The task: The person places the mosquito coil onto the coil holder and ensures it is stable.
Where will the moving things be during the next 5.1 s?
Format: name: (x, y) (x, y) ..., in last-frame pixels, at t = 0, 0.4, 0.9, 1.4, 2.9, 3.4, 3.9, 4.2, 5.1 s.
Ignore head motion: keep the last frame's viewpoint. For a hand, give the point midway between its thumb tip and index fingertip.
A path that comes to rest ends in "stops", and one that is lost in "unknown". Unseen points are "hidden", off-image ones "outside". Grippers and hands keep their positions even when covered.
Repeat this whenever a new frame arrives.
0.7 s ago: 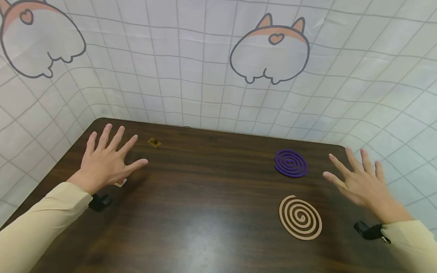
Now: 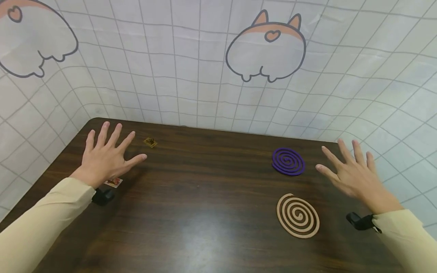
small gold metal coil holder: (150, 143) (150, 143) (150, 143) (150, 143) (155, 143) (159, 146) (161, 148) (164, 150) hidden
right hand: (315, 154) (312, 152) (309, 150) (306, 150) (300, 153) (299, 154) (296, 157) (294, 158) (292, 159)

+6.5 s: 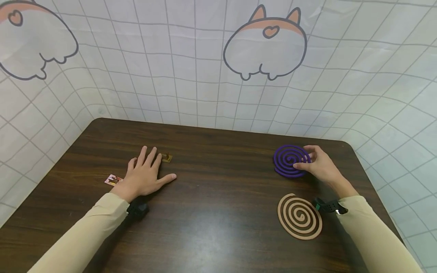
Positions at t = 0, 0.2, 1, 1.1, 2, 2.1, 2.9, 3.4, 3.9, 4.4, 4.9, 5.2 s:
purple mosquito coil: (292, 161) (292, 161) (289, 163) (287, 163) (285, 161) (284, 160) (272, 152) (258, 149) (241, 150) (231, 150) (225, 150) (222, 150)
small gold metal coil holder: (167, 158) (170, 159) (181, 162) (182, 162) hidden hidden (202, 161) (206, 162) (206, 162) hidden hidden hidden
right hand: (294, 155) (294, 155) (290, 156) (289, 156) (283, 157) (283, 156) (272, 147) (258, 145) (243, 145) (232, 145) (228, 145) (224, 146)

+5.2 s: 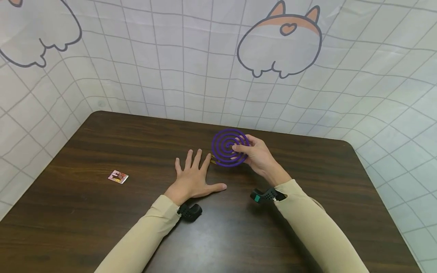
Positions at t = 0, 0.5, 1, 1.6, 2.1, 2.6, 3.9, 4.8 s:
purple mosquito coil: (230, 147) (226, 150) (224, 153) (221, 154) (221, 155) (221, 157) stops
right hand: (233, 143) (228, 145) (226, 148) (224, 149) (223, 151) stops

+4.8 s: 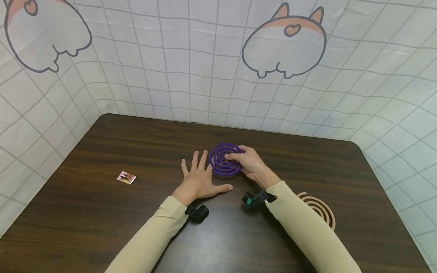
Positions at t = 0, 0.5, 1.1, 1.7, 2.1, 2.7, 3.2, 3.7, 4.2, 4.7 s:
right hand: (226, 153) (226, 153) (227, 152) (227, 152) (227, 151) (227, 151) (226, 151) (228, 151) (237, 150) (247, 151)

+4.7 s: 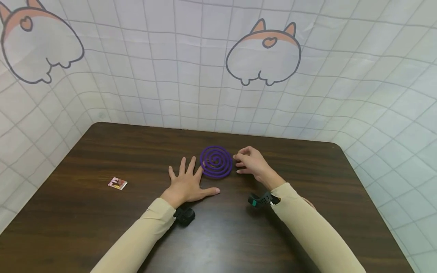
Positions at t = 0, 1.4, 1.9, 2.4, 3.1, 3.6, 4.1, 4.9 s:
right hand: (235, 154) (268, 157) (276, 160) (285, 163) (293, 171) (297, 181) (298, 188) (303, 190)

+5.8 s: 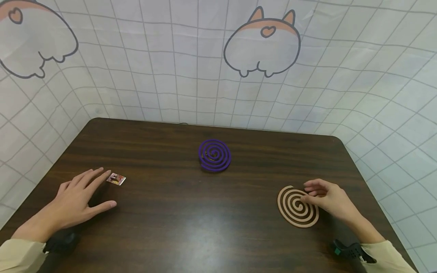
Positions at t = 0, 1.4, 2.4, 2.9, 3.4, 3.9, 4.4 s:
small pink printed coil holder: (116, 179) (121, 180) (130, 181) (135, 182) (138, 182) (141, 183) (144, 183)
left hand: (118, 183) (123, 186) (132, 188) (136, 189) (140, 189) unknown

